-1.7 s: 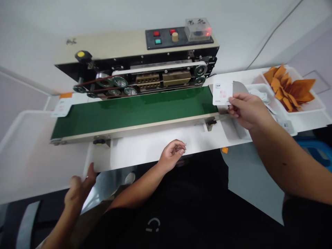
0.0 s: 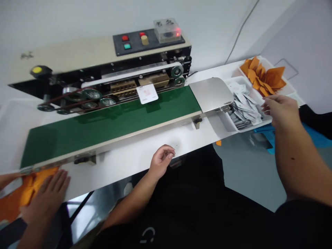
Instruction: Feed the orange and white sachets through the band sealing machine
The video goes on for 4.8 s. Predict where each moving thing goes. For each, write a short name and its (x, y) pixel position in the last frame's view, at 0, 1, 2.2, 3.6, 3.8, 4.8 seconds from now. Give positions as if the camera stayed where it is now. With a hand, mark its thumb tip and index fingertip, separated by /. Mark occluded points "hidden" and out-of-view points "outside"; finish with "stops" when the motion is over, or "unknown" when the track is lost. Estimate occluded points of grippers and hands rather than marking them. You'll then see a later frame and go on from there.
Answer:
stack of white sachets: hidden (243, 102) (271, 94) (176, 164) stops
left hand: (172, 154)/(173, 151) (179, 156)/(178, 154) (178, 154)/(177, 153) (172, 145)/(179, 143) (175, 144)/(175, 140) (162, 148)/(174, 151)
right hand: (263, 102)/(263, 100) (243, 112)/(244, 100) (262, 99)/(273, 91) (177, 174)/(170, 160) (176, 166)/(168, 159) (175, 162)/(169, 154)

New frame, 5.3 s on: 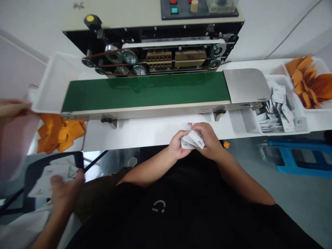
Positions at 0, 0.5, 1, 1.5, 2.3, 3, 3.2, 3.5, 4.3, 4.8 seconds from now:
stack of white sachets: (192, 140) (191, 140) (188, 141) (181, 135) (175, 130) (176, 130) (177, 134) (183, 133) (190, 142) (193, 143)
white sachet: hidden hidden hidden (197, 129) (232, 67) (211, 66) (199, 65) stops
left hand: (190, 129)/(193, 127) (194, 126)/(198, 124) (188, 132)/(192, 127) (180, 130)/(183, 123) (174, 126)/(177, 118) (173, 127)/(176, 120) (175, 129)/(178, 122) (180, 129)/(183, 123) (191, 141)/(195, 128) (195, 141)/(198, 132)
right hand: (191, 142)/(191, 130) (193, 142)/(193, 127) (189, 144)/(182, 128) (199, 128)/(197, 119) (230, 73)/(235, 70) (220, 68)/(223, 67) (217, 98)/(221, 92) (198, 136)/(200, 129) (190, 148)/(190, 127) (193, 150)/(193, 134)

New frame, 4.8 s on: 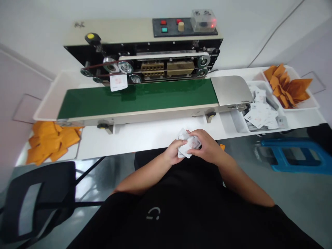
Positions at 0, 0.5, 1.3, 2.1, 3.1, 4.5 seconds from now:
stack of white sachets: (187, 144) (183, 146) (180, 144) (175, 139) (180, 139) (179, 141)
white sachet: hidden (196, 142) (220, 113) (212, 73) (175, 77) (175, 77)
left hand: (188, 142)/(191, 133) (185, 140)/(188, 134) (180, 138)/(183, 134) (176, 135)/(180, 129) (179, 132)/(184, 131) (179, 130)/(185, 130)
right hand: (187, 151)/(187, 136) (194, 144)/(201, 140) (220, 117)/(223, 114) (213, 77)/(217, 75) (184, 145)/(179, 130) (185, 144)/(183, 132)

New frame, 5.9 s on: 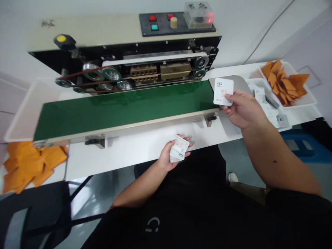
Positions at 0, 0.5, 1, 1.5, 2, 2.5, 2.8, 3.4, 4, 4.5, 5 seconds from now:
white sachet: (224, 91) (214, 75) (196, 77) (173, 83) (173, 83) (173, 83) (173, 83) (173, 83) (173, 83) hidden hidden
white sachet: hidden hidden hidden hidden hidden (190, 143) (191, 138) (228, 90) (214, 74) (196, 77) (57, 96)
left hand: (176, 140)/(181, 137) (176, 138)/(181, 136) (174, 138)/(180, 135) (178, 139)/(184, 136) (182, 140)/(191, 138) (183, 141)/(188, 139) (183, 142)/(187, 138) (182, 146)/(182, 139) (181, 144)/(181, 138) (179, 144)/(180, 138) (179, 138)/(185, 132)
right hand: (222, 96)/(223, 93) (211, 78)/(217, 78) (207, 74)/(210, 77) (201, 139)/(199, 132) (187, 152)/(185, 135) (190, 145)/(188, 134) (195, 138)/(194, 136) (225, 95)/(227, 95) (214, 78)/(221, 80) (211, 78)/(213, 76) (199, 140)/(196, 133)

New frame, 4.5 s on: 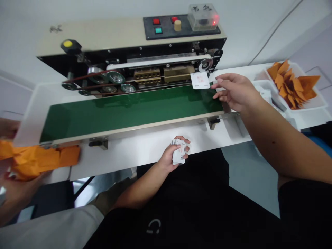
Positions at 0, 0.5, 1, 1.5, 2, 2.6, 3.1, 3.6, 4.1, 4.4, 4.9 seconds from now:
stack of white sachets: (179, 152) (182, 150) (184, 151) (185, 153) (184, 153) (181, 151) (181, 149) (179, 149) (184, 149) (187, 153) (184, 156)
white sachet: (200, 80) (61, 102) (61, 102) (61, 102) (61, 102) (61, 102) (61, 102) hidden hidden hidden hidden
white sachet: hidden hidden hidden (191, 144) (215, 123) (226, 82) (216, 76) (69, 105) stops
white sachet: hidden hidden hidden hidden hidden hidden hidden hidden hidden (191, 147) (197, 153)
left hand: (182, 147)/(183, 140) (181, 141)/(187, 135) (178, 135)/(191, 131) (185, 141)/(190, 138) (184, 143)/(189, 139) (181, 142)/(186, 138) (171, 135)/(183, 131) (179, 136)/(184, 134) (180, 134)/(192, 133) (183, 137)/(195, 137) (181, 139)/(193, 137)
right hand: (215, 81)/(217, 79) (202, 144)/(199, 136) (188, 158)/(184, 137) (188, 153)/(185, 136) (216, 124)/(220, 115) (232, 88)/(237, 81) (219, 83)/(221, 76) (215, 90)/(219, 81) (193, 150)/(190, 135) (192, 157)/(189, 139) (193, 156)/(195, 153)

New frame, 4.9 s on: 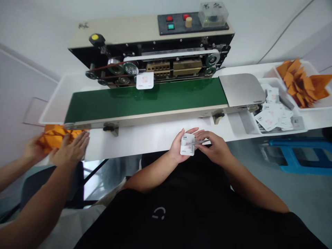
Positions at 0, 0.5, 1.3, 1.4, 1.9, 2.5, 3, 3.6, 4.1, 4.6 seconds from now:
white sachet: (200, 142) (211, 126) (229, 72) (226, 70) (211, 72) (187, 77) stops
white sachet: hidden (185, 142) (183, 139) (183, 139) (181, 138) (185, 141) (190, 139) (223, 102) (228, 72) (213, 73)
left hand: (186, 128)/(197, 128) (183, 127)/(194, 127) (181, 124)/(190, 126) (181, 124)/(190, 126) (180, 124)/(189, 125) (183, 128)/(189, 126) (191, 132)/(191, 123) (181, 132)/(182, 128) (182, 132)/(185, 129) (182, 134)/(186, 131)
right hand: (196, 144)/(198, 142) (210, 130)/(220, 119) (229, 79)/(233, 76) (229, 78)/(232, 75) (222, 73)/(222, 72) (204, 136)/(205, 137) (192, 143)/(193, 148) (223, 110)/(224, 111) (227, 78)/(230, 79) (220, 75)/(220, 73)

